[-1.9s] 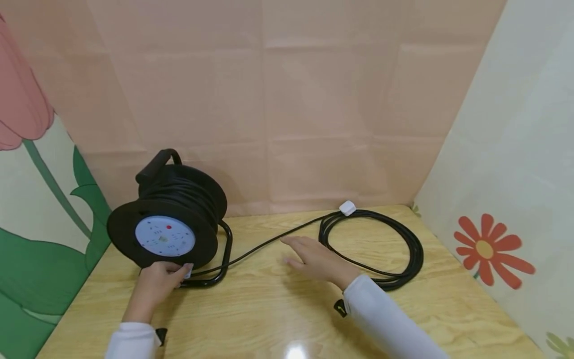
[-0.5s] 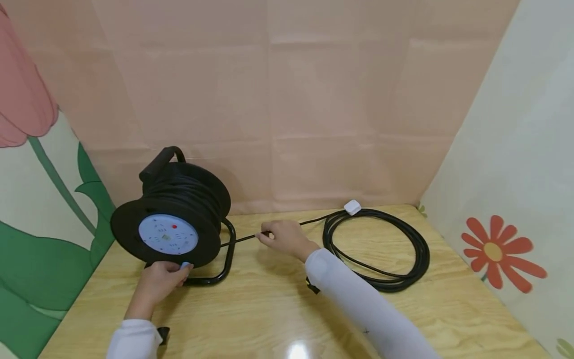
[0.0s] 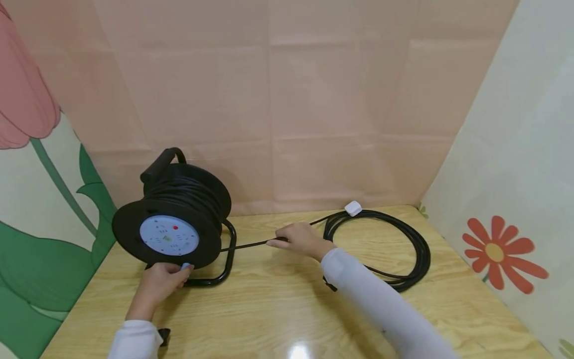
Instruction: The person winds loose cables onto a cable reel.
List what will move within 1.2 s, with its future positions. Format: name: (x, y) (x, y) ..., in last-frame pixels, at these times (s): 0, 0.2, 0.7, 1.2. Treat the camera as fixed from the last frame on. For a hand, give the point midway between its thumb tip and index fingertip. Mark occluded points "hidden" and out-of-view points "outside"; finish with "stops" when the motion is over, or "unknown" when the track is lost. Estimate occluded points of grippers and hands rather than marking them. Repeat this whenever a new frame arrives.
right hand: (292, 245) (303, 242) (312, 223) unknown

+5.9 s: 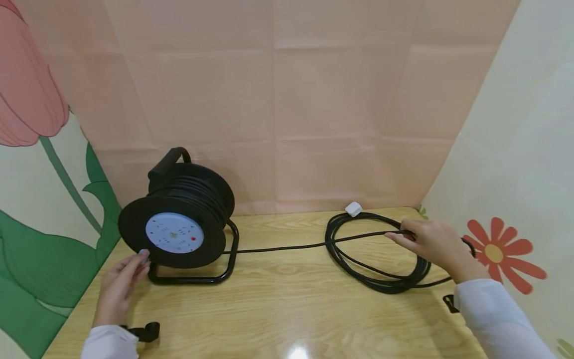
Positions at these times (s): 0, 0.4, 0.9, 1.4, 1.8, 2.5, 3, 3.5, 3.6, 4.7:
black cable with white plug: (350, 239) (351, 240) (351, 236) (349, 235) (347, 234) (344, 233) stops
left hand: (160, 254) (165, 255) (153, 249) (147, 240) (143, 232) (146, 220) (152, 214) (157, 212) (157, 211) (170, 210)
right hand: (415, 240) (421, 241) (412, 237) (408, 235) (397, 231) (395, 227) (395, 219) (390, 218) (392, 218) (382, 217)

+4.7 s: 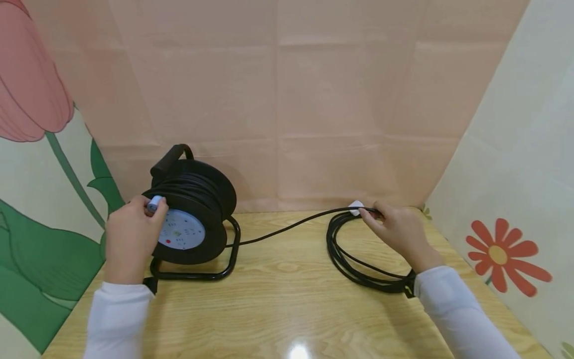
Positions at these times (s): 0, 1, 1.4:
left hand: (171, 207) (184, 208) (201, 215)
right hand: (383, 216) (373, 212) (365, 212)

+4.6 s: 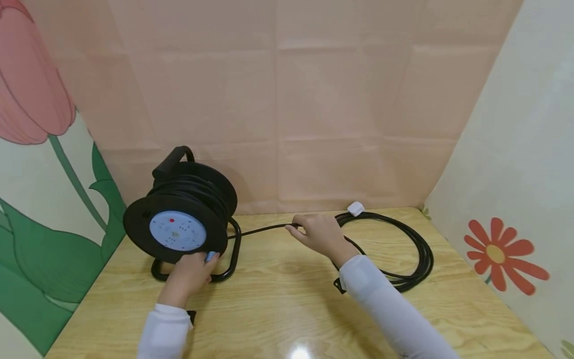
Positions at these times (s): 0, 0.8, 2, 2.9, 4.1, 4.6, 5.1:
black cable with white plug: (343, 239) (340, 240) (338, 244) (336, 249) stops
left hand: (229, 264) (222, 269) (204, 271) (186, 266) (167, 254) (163, 249) (158, 244)
right hand: (306, 229) (294, 230) (277, 236) (264, 243) (258, 247) (254, 250) (250, 253)

